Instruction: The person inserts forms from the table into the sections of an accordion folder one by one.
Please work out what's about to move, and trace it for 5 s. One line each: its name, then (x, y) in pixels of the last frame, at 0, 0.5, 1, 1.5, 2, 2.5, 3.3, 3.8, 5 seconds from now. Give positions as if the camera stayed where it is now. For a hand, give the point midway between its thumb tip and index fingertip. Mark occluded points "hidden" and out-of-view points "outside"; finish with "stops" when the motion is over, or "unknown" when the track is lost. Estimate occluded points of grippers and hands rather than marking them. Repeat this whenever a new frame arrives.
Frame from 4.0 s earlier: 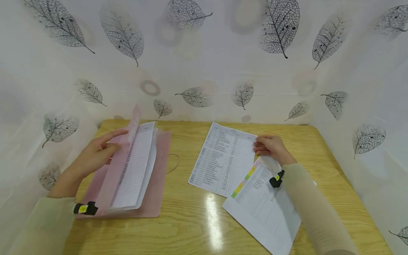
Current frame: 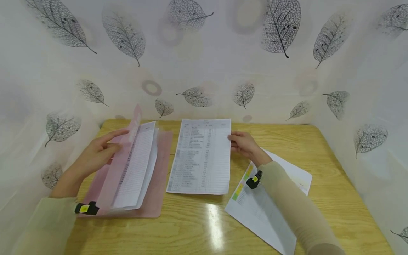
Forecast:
white form with grey printed table: (201, 155) (195, 156) (188, 158) (183, 160) (184, 158) (177, 164) (167, 168) (164, 168) (159, 169)
right hand: (227, 136) (221, 136) (215, 137) (210, 138) (210, 135) (202, 138) (189, 142) (184, 143) (169, 145)

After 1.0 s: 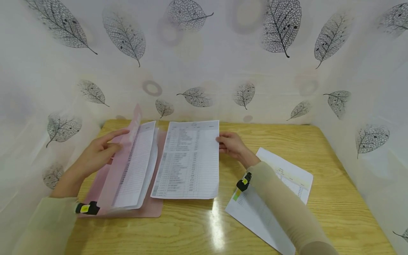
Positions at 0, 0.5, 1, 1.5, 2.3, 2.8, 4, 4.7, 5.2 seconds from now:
white form with grey printed table: (189, 159) (184, 160) (184, 159) (177, 164) (167, 168) (165, 168) (159, 170) (158, 170) (156, 170)
right hand: (215, 138) (210, 138) (211, 135) (202, 139) (190, 143) (184, 143) (170, 145) (166, 145) (164, 146)

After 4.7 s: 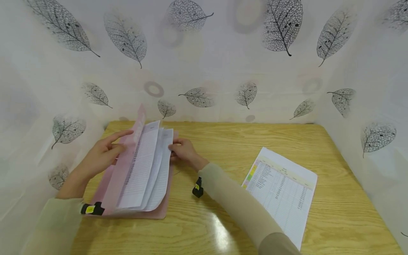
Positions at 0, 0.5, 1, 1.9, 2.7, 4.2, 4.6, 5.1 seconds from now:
right hand: (168, 145) (166, 147) (165, 147) (165, 147) (177, 145) (271, 151) (291, 158) (311, 167)

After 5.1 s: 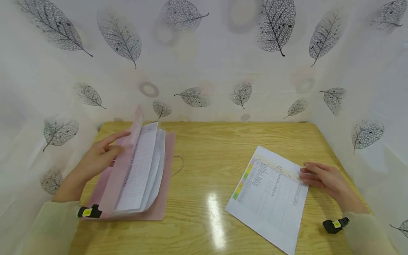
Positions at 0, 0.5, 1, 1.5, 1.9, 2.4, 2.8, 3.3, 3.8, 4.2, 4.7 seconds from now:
white form with yellow and green markings: (270, 196) (270, 196) (270, 196) (267, 197) (262, 199) (261, 199) (261, 199) (262, 196) (259, 194) (250, 190) (247, 193)
right hand: (305, 164) (313, 170) (309, 172) (303, 173) (301, 178) (299, 178) (299, 179) (295, 168) (289, 160) (283, 161) (274, 167)

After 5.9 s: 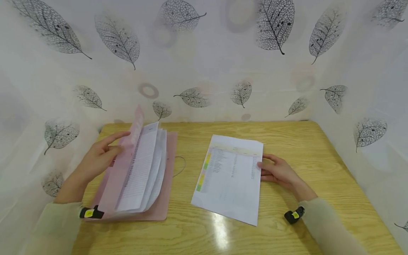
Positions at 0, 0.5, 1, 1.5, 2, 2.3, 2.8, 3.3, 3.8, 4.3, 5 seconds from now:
white form with yellow and green markings: (231, 176) (222, 170) (208, 166) (202, 165) (202, 163) (202, 166) (198, 168) (196, 166) (199, 168) (197, 164) (196, 164)
right hand: (259, 160) (248, 160) (237, 155) (230, 153) (230, 153) (229, 154) (225, 155) (223, 152) (224, 153) (223, 150) (224, 149)

